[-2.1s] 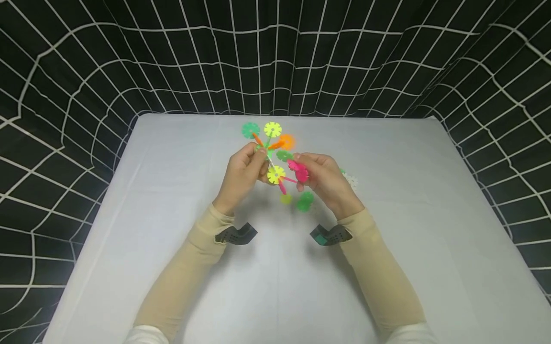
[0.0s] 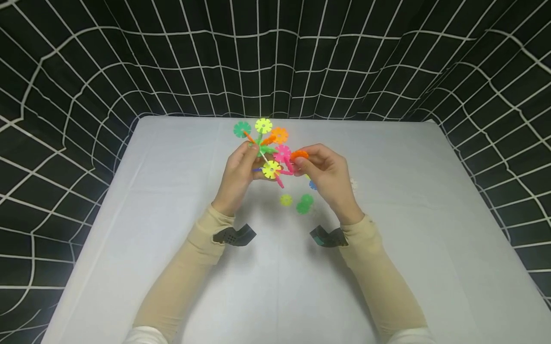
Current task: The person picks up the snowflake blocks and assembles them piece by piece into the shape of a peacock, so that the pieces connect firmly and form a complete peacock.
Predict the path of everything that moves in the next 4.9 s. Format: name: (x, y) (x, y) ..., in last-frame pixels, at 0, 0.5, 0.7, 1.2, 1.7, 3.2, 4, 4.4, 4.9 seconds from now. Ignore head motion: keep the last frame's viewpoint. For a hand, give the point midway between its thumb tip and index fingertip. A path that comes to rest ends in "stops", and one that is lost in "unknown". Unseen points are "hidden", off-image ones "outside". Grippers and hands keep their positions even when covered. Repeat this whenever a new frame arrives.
multicolored snowflake block assembly: (268, 155) (271, 158) (272, 158) (268, 157) (264, 149) (266, 150) (245, 147) (246, 146) (265, 153)
orange snowflake block: (300, 155) (300, 156) (301, 157) (295, 162) (290, 160) (288, 163) (272, 151) (272, 152) (286, 168)
yellow snowflake block: (286, 200) (286, 200) (286, 200) (286, 200) (286, 200) (286, 200) (286, 200) (285, 200) (296, 160)
left hand: (267, 150) (269, 154) (271, 153) (269, 151) (271, 151) (273, 147) (265, 146) (265, 146) (280, 159)
right hand: (300, 158) (301, 159) (302, 160) (298, 164) (291, 164) (289, 163) (299, 183) (292, 200) (302, 162)

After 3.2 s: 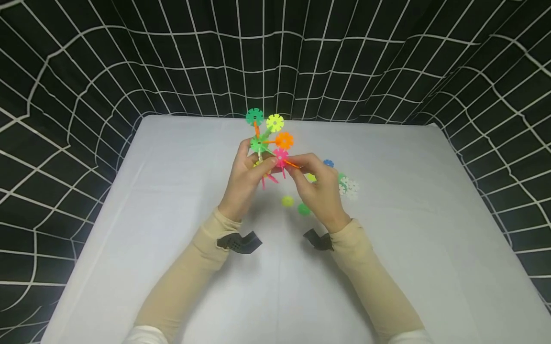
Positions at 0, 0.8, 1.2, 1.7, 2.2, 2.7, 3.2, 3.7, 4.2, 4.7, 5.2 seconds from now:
multicolored snowflake block assembly: (269, 151) (249, 148) (250, 147) (269, 154) (272, 156) (273, 158) (276, 162) (270, 157) (270, 156) (272, 158) (277, 165)
orange snowflake block: (292, 164) (276, 151) (276, 153) (289, 169) (292, 174) (293, 175) (295, 180) (290, 173) (291, 174) (288, 181) (287, 192)
yellow snowflake block: (288, 202) (288, 202) (287, 201) (300, 161) (300, 162) (298, 167) (300, 170) (294, 164) (295, 166) (293, 173) (294, 184)
blue snowflake block: (317, 186) (317, 186) (317, 186) (317, 186) (317, 186) (317, 186) (317, 186) (317, 186) (317, 186) (313, 187) (310, 165)
left hand: (277, 148) (269, 146) (269, 146) (283, 160) (287, 164) (289, 168) (292, 171) (286, 165) (285, 164) (286, 165) (290, 171)
right hand: (293, 164) (301, 184) (294, 201) (306, 163) (304, 166) (304, 170) (304, 172) (302, 168) (325, 191) (319, 190) (309, 171)

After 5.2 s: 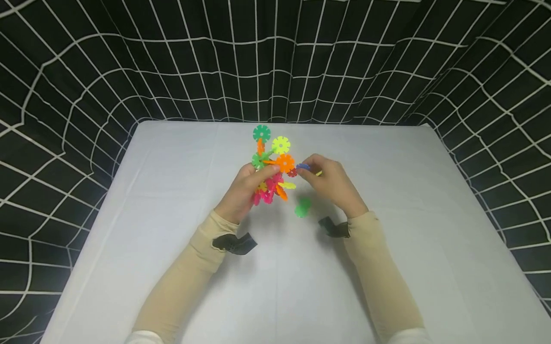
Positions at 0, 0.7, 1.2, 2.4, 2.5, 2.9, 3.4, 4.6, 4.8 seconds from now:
multicolored snowflake block assembly: (271, 167) (268, 164) (267, 170) (266, 170) (268, 171) (269, 178) (261, 176) (266, 179) (265, 179)
orange snowflake block: (282, 193) (280, 188) (285, 188) (284, 188) (286, 191) (293, 195) (286, 192) (288, 195) (289, 195)
blue snowflake block: (303, 166) (295, 162) (292, 166) (290, 161) (293, 160) (292, 158) (283, 158) (289, 161) (288, 162)
yellow snowflake block: hidden hidden hidden hidden hidden hidden (308, 177) (290, 169) (289, 170)
left hand: (285, 172) (282, 163) (285, 170) (284, 167) (283, 165) (282, 167) (274, 165) (280, 167) (280, 168)
right hand: (304, 173) (300, 165) (299, 165) (294, 163) (296, 161) (302, 157) (317, 176) (296, 176) (294, 176)

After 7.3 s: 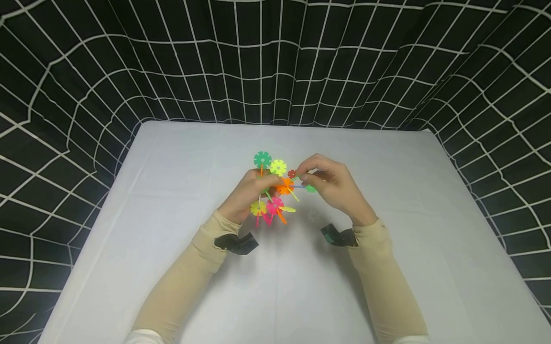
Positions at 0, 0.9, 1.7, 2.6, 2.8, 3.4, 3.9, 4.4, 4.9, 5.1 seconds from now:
blue snowflake block: (299, 187) (297, 179) (293, 187) (290, 187) (293, 190) (296, 199) (295, 202) (292, 200) (291, 199) (290, 195)
yellow snowflake block: (294, 196) (292, 188) (284, 196) (282, 194) (286, 198) (288, 207) (286, 208) (285, 206) stops
green snowflake block: (297, 179) (294, 169) (290, 176) (288, 176) (290, 180) (296, 187) (296, 190) (291, 189) (291, 187) (289, 184)
white snowflake block: (313, 217) (313, 217) (313, 217) (311, 184) (304, 173) (297, 176) (296, 179) (290, 180) stops
left hand: (290, 185) (285, 172) (277, 159) (275, 163) (279, 166) (285, 174) (284, 175) (279, 177) (280, 175) (277, 172)
right hand: (305, 177) (312, 167) (316, 205) (313, 187) (307, 173) (303, 181) (303, 184) (297, 184) (297, 181) (301, 178)

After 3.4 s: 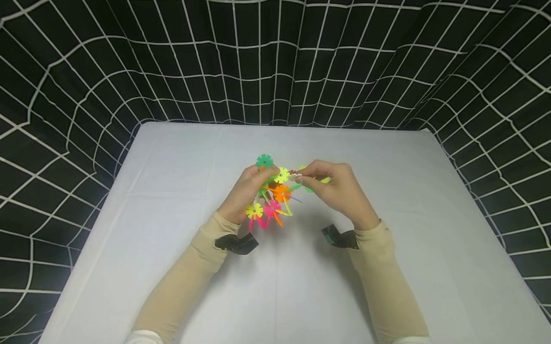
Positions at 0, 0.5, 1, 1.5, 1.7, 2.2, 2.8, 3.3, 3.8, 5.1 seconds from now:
green snowflake block: (309, 188) (309, 188) (309, 188) (309, 188) (309, 188) (310, 186) (311, 179) (310, 188) (312, 191) (290, 176)
white snowflake block: (295, 176) (294, 179) (288, 180) (288, 179) (287, 176) (287, 179) (287, 180) (285, 177) (288, 180) (292, 187)
right hand: (302, 181) (302, 184) (296, 184) (296, 181) (300, 178) (316, 186) (318, 182) (316, 189) (317, 194) (295, 177)

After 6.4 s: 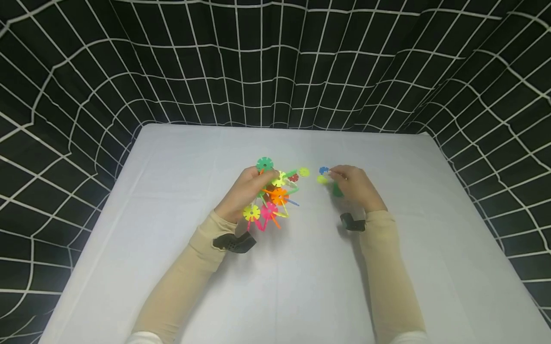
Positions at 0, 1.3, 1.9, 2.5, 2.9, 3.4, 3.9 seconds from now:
multicolored snowflake block assembly: (270, 196) (277, 208) (277, 204) stops
orange snowflake block: (275, 223) (275, 237) (278, 233) (268, 228) stops
yellow snowflake block: (281, 215) (282, 232) (284, 227) (277, 224) stops
blue snowflake block: (293, 203) hidden (299, 209) (300, 208) (296, 214) (295, 210) (295, 215)
yellow snowflake block: (284, 209) (287, 226) (289, 221) (284, 219) (286, 216) (286, 213) (286, 218)
green snowflake block: (292, 191) (300, 214) (299, 205) hidden hidden hidden hidden
green snowflake block: (291, 174) (302, 195) (302, 188) (306, 186) (304, 186) (302, 184) (303, 190)
white snowflake block: (290, 185) (301, 204) (300, 197) (305, 193) (301, 194) (300, 191) (301, 199)
white snowflake block: (329, 173) (296, 185) (295, 180) (301, 177) (299, 177) (297, 176) (301, 181)
left hand: (279, 180) (293, 196) (294, 183) (291, 176) (288, 175) (285, 173) (289, 176)
right hand: (334, 173) (303, 185) (300, 181) (305, 174) (328, 171) (336, 186) (332, 183)

